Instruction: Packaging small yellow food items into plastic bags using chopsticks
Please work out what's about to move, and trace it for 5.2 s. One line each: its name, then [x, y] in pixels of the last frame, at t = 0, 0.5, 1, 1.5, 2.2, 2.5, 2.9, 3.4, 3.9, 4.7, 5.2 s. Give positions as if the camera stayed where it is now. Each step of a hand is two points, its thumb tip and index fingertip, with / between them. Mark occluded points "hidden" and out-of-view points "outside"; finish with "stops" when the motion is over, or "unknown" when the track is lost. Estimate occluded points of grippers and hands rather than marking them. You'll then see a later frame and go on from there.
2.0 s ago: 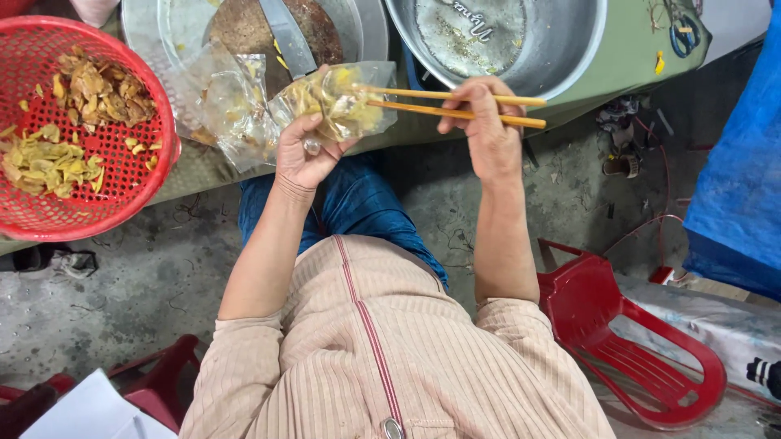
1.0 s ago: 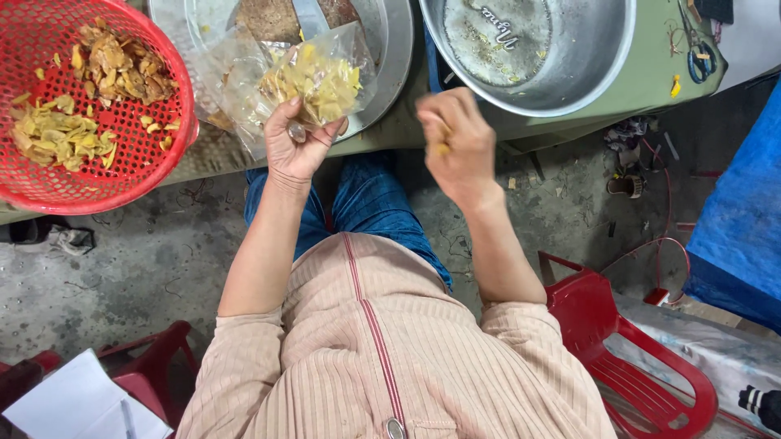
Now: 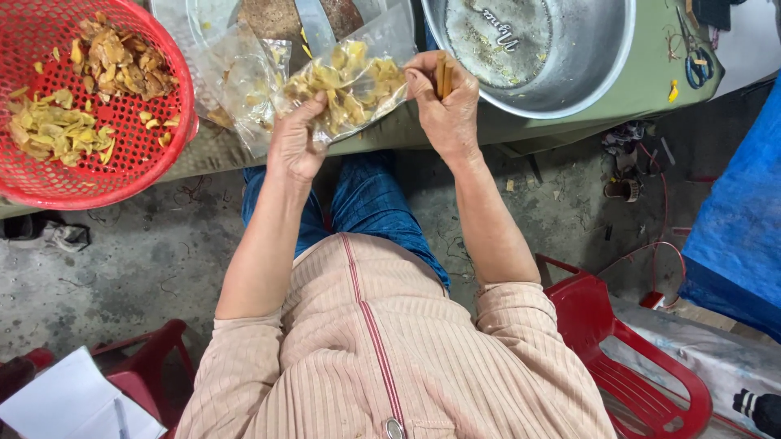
clear plastic bag of yellow food slices: [347, 83] [330, 58] [322, 74] [329, 85] [330, 91] [332, 93] [335, 93] [336, 93] [337, 86] [341, 91] [359, 102]
pair of wooden chopsticks: [443, 77] [421, 88] [428, 123] [495, 138] [492, 127] [495, 131] [500, 131] [494, 131] [455, 126] [437, 131] [410, 127]
left hand: [325, 98]/[319, 90] [315, 88]/[306, 99] [306, 76]/[310, 67] [304, 85]/[309, 73] [308, 90]/[313, 80] [310, 92]/[314, 82] [312, 92]/[315, 83] [316, 92]/[320, 82] [318, 88]/[328, 79] [319, 85]/[335, 76] [346, 104]/[351, 91]
right hand: [411, 71]/[406, 71] [387, 73]/[385, 74] [405, 109]/[395, 99] [550, 144]/[519, 155] [540, 143]/[510, 147] [542, 145]/[511, 150] [549, 146]/[518, 150] [539, 143]/[510, 149] [495, 126]/[474, 121] [468, 132]/[457, 134] [439, 135]/[427, 132]

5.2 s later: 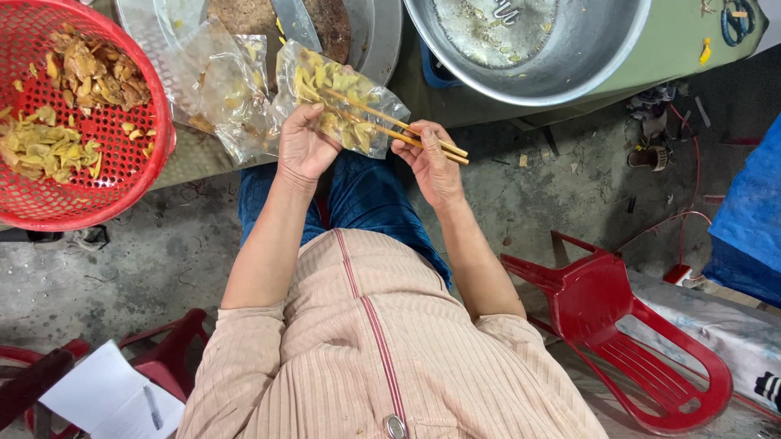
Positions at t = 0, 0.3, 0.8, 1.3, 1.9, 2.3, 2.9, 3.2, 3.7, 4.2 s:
clear plastic bag of yellow food slices: [338, 100] [334, 99] [325, 81] [318, 72] [284, 67] [250, 71] [265, 74] [270, 71] [283, 65] [305, 74]
pair of wooden chopsticks: [392, 126] [391, 122] [385, 104] [381, 98] [415, 99] [369, 67] [361, 48] [351, 46] stops
left hand: [325, 103]/[329, 89] [313, 102]/[319, 91] [270, 72]/[308, 59] [248, 57]/[305, 32] [255, 60]/[264, 49] [208, 69]/[222, 53] [226, 69]/[241, 54] [234, 66]/[246, 52] [234, 86]/[250, 70] [241, 91]/[260, 72]
right hand: [426, 129]/[414, 126] [431, 126]/[416, 124] [420, 102]/[404, 102] [411, 89]/[395, 93] [458, 104]/[440, 104] [371, 88]/[365, 81] [359, 71]/[357, 55] [364, 77]/[364, 43] [355, 69]/[344, 78] [368, 45]/[362, 49]

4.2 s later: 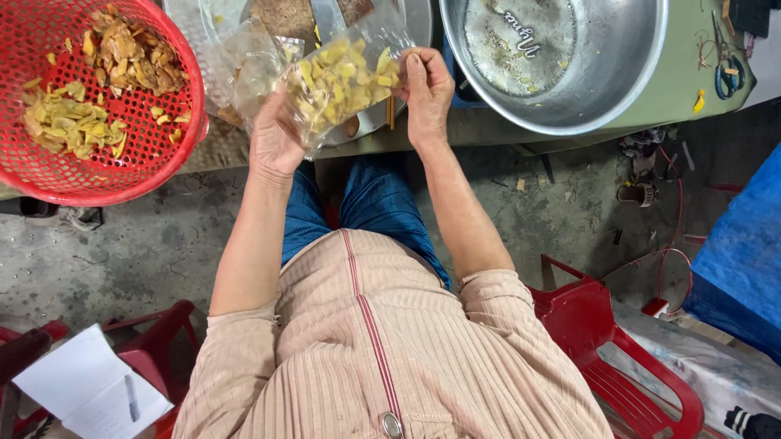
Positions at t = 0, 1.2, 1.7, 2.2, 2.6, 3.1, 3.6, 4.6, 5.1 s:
clear plastic bag of yellow food slices: [344, 78] [338, 85] [337, 82] [324, 89] [306, 52] [311, 59] [332, 50] [320, 43] [317, 47]
kitchen knife with wooden handle: [330, 24] [330, 24] [330, 24] [330, 24] [330, 24] [345, 28] [398, 38] stops
left hand: [280, 87]/[297, 71] [323, 105]/[315, 71] [305, 114]/[302, 91] [309, 73]/[290, 54] [283, 49]/[260, 20] [283, 62]/[267, 31] [301, 35]/outside [296, 83]/[288, 59] [273, 81]/[271, 53]
right hand: [410, 58]/[402, 61] [346, 58]/[355, 30] [383, 48]/[380, 32] [380, 88]/[374, 74] [357, 54]/[353, 33] [356, 97]/[369, 55] [399, 99]/[405, 73] [312, 64]/[298, 33] [320, 85]/[284, 57]

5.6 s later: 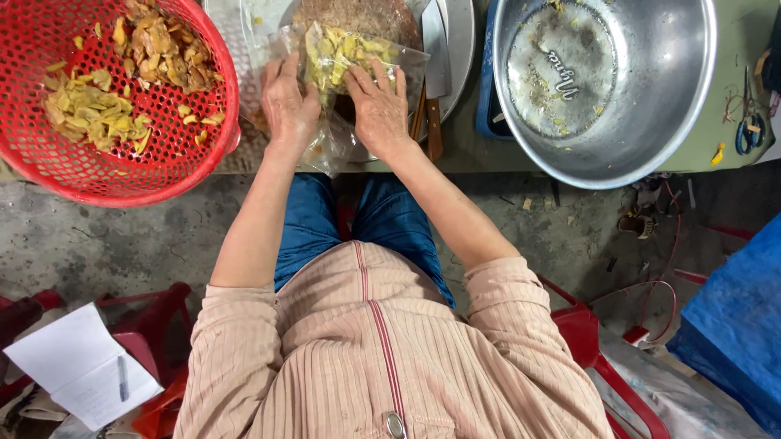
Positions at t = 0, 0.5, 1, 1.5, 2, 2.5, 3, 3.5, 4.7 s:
clear plastic bag of yellow food slices: [354, 61] [360, 60] [355, 56] [357, 62] [362, 59] [363, 61] [371, 69] [362, 63] [362, 64]
left hand: [307, 84]/[295, 52] [322, 80]/[326, 59] [353, 76]/[355, 38] [374, 76]/[376, 39] [387, 97]/[390, 51] [395, 98]/[394, 81] [404, 113]/[407, 115] [406, 97]/[408, 72] [409, 76]/[400, 88]
right hand: [368, 102]/[349, 73] [373, 105]/[341, 63] [377, 85]/[362, 47] [410, 80]/[401, 41] [415, 90]/[425, 59] [412, 88]/[416, 84] [414, 99]/[413, 112] [419, 97]/[420, 85] [412, 89]/[407, 96]

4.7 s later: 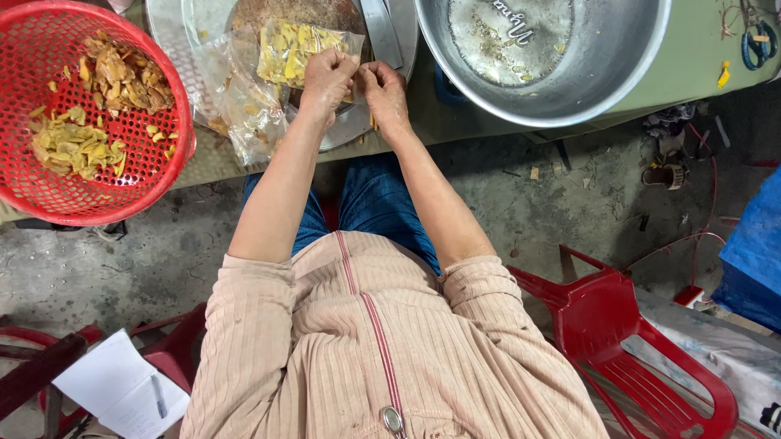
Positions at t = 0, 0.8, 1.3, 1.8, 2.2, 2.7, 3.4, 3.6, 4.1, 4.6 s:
left hand: [357, 57]/[350, 70] [352, 76]/[355, 75] [353, 72]/[353, 74] [350, 66]/[349, 76] [345, 68]/[346, 77] [346, 70]/[341, 78] [356, 67]/[370, 57] [337, 110]/[343, 104] [342, 102]/[338, 105] [349, 110]/[350, 109]
right hand: [362, 69]/[359, 77] [368, 55]/[364, 63] [361, 63]/[359, 68] [363, 57]/[361, 66] [360, 62]/[368, 50] [359, 63]/[360, 61] [347, 97]/[354, 71] [360, 99]/[356, 100] [353, 97]/[355, 86] [356, 98]/[351, 96]

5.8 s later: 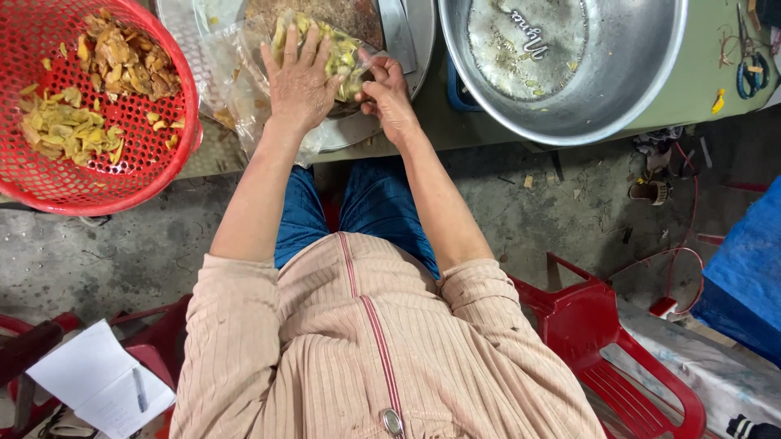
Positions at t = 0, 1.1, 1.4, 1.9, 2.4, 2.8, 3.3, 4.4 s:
left hand: [341, 76]/[327, 37] [335, 103]/[340, 64] [335, 107]/[340, 63] [332, 101]/[338, 64] [349, 116]/[343, 76] [347, 100]/[354, 73] [339, 91]/[343, 63] outside
right hand: [364, 87]/[370, 64] [360, 78]/[371, 75] [373, 84]/[366, 72] [361, 99]/[359, 89] [365, 89]/[369, 90] [373, 82]/[393, 64] [361, 59]/[377, 36] [366, 91]/[361, 75]

